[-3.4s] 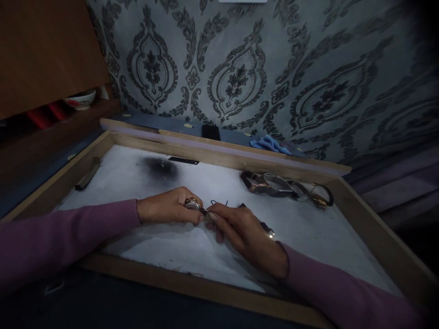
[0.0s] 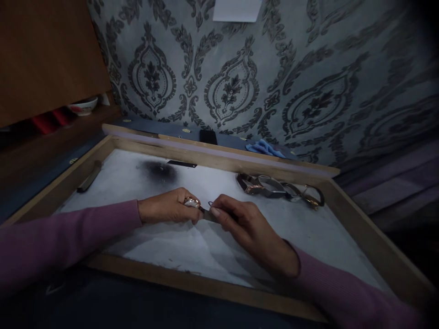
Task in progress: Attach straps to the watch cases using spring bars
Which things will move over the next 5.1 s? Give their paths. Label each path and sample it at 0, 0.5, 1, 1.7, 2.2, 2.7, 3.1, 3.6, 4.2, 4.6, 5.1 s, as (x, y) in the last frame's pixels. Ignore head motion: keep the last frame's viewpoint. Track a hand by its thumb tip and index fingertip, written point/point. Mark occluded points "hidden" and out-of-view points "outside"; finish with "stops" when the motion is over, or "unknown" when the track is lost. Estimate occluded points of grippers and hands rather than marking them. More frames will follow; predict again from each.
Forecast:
left hand: (201, 219)/(191, 222) (202, 218)/(192, 222) (201, 220)/(192, 223) (205, 218)/(192, 222) (203, 218)/(194, 223) (204, 218)/(192, 222) (203, 220)/(194, 223) (203, 220)/(192, 222) (207, 225)/(192, 223) (211, 215)/(204, 225) (208, 216)/(199, 225)
right hand: (212, 210)/(215, 223) (211, 214)/(214, 220) (211, 215)/(214, 223) (211, 215)/(211, 222) (211, 214)/(211, 223) (210, 213)/(212, 220) (212, 210)/(216, 221) (210, 213)/(219, 226) (209, 215)/(220, 228) (208, 215)/(219, 228) (203, 216)/(215, 227)

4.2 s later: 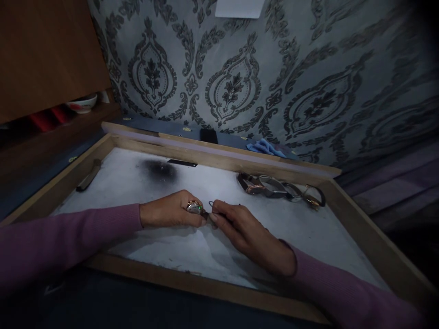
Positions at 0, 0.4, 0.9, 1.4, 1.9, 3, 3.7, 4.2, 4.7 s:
left hand: (208, 225)/(193, 223) (212, 215)/(205, 225) (209, 216)/(199, 225) (209, 213)/(200, 221) (210, 218)/(199, 218) (206, 228)/(192, 223) (206, 230)/(191, 225) (210, 220)/(195, 220) (209, 219)/(193, 220)
right hand: (209, 215)/(221, 229) (209, 215)/(220, 228) (204, 216)/(216, 227) (208, 212)/(213, 215) (208, 210)/(224, 234) (204, 215)/(221, 235) (206, 219)/(221, 233) (209, 213)/(225, 230) (211, 212)/(226, 230)

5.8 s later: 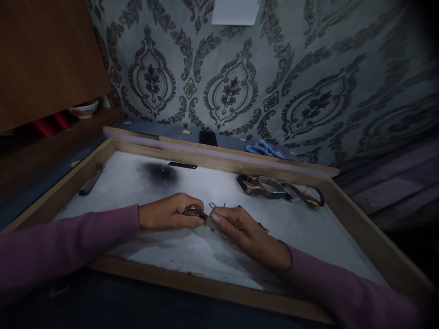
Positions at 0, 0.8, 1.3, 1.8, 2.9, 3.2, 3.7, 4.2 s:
right hand: (209, 215)/(227, 234) (214, 220)/(223, 234) (213, 218)/(220, 238) (214, 216)/(215, 239) (213, 217)/(212, 233) (214, 216)/(213, 231) stops

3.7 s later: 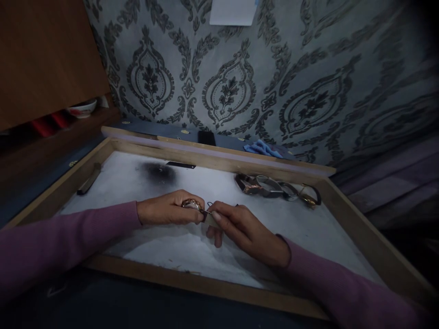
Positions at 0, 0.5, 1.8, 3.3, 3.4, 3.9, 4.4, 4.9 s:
round metal watch case: (191, 204) (191, 204) (192, 210) (193, 208) (193, 208) (193, 210) (194, 213) (194, 213)
left hand: (206, 218)/(196, 222) (207, 219)/(194, 222) (206, 224)/(192, 226) (208, 223)/(197, 225) (208, 224)/(197, 226) (208, 225)/(196, 225) (208, 228)/(193, 227) (209, 229)/(198, 230)
right hand: (211, 214)/(209, 228) (211, 215)/(209, 228) (206, 218)/(221, 237) (211, 217)/(220, 230) (211, 218)/(220, 231) (209, 216)/(223, 230) (210, 220)/(222, 233) (213, 221)/(223, 235)

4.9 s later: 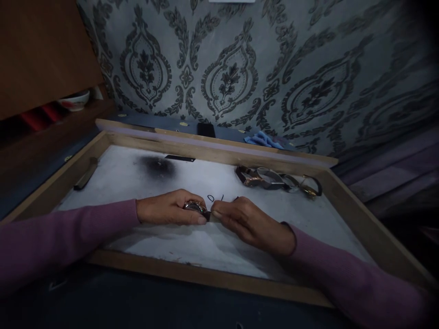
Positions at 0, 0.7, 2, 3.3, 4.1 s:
left hand: (209, 223)/(199, 223) (214, 217)/(202, 223) (209, 214)/(201, 218) (209, 218)/(196, 220) (210, 212)/(205, 218)
right hand: (213, 214)/(224, 227) (214, 212)/(216, 224) (211, 210)/(225, 228) (209, 215)/(222, 227) (211, 207)/(215, 223)

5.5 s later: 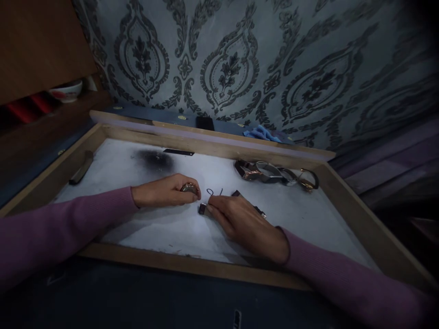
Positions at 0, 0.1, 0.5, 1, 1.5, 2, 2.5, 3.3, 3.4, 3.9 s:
long grey watch strap with pointed tip: (205, 210) (205, 210) (204, 210) (206, 210) (220, 215) stops
left hand: (197, 199)/(200, 203) (197, 200)/(201, 204) (197, 201)/(203, 204) (198, 203)/(204, 206) (196, 201)/(193, 203) (193, 190)/(191, 185) (190, 176)/(186, 171) (180, 180)/(196, 180) (179, 185)/(201, 188) (190, 192)/(194, 188)
right hand: (209, 208)/(215, 220) (208, 207)/(214, 218) (208, 208)/(214, 217) (209, 208)/(212, 217) (214, 197)/(217, 209) (224, 184)/(225, 189) (217, 183)/(216, 182) (258, 195)/(250, 199) (253, 197)/(246, 201) (259, 193)/(253, 196)

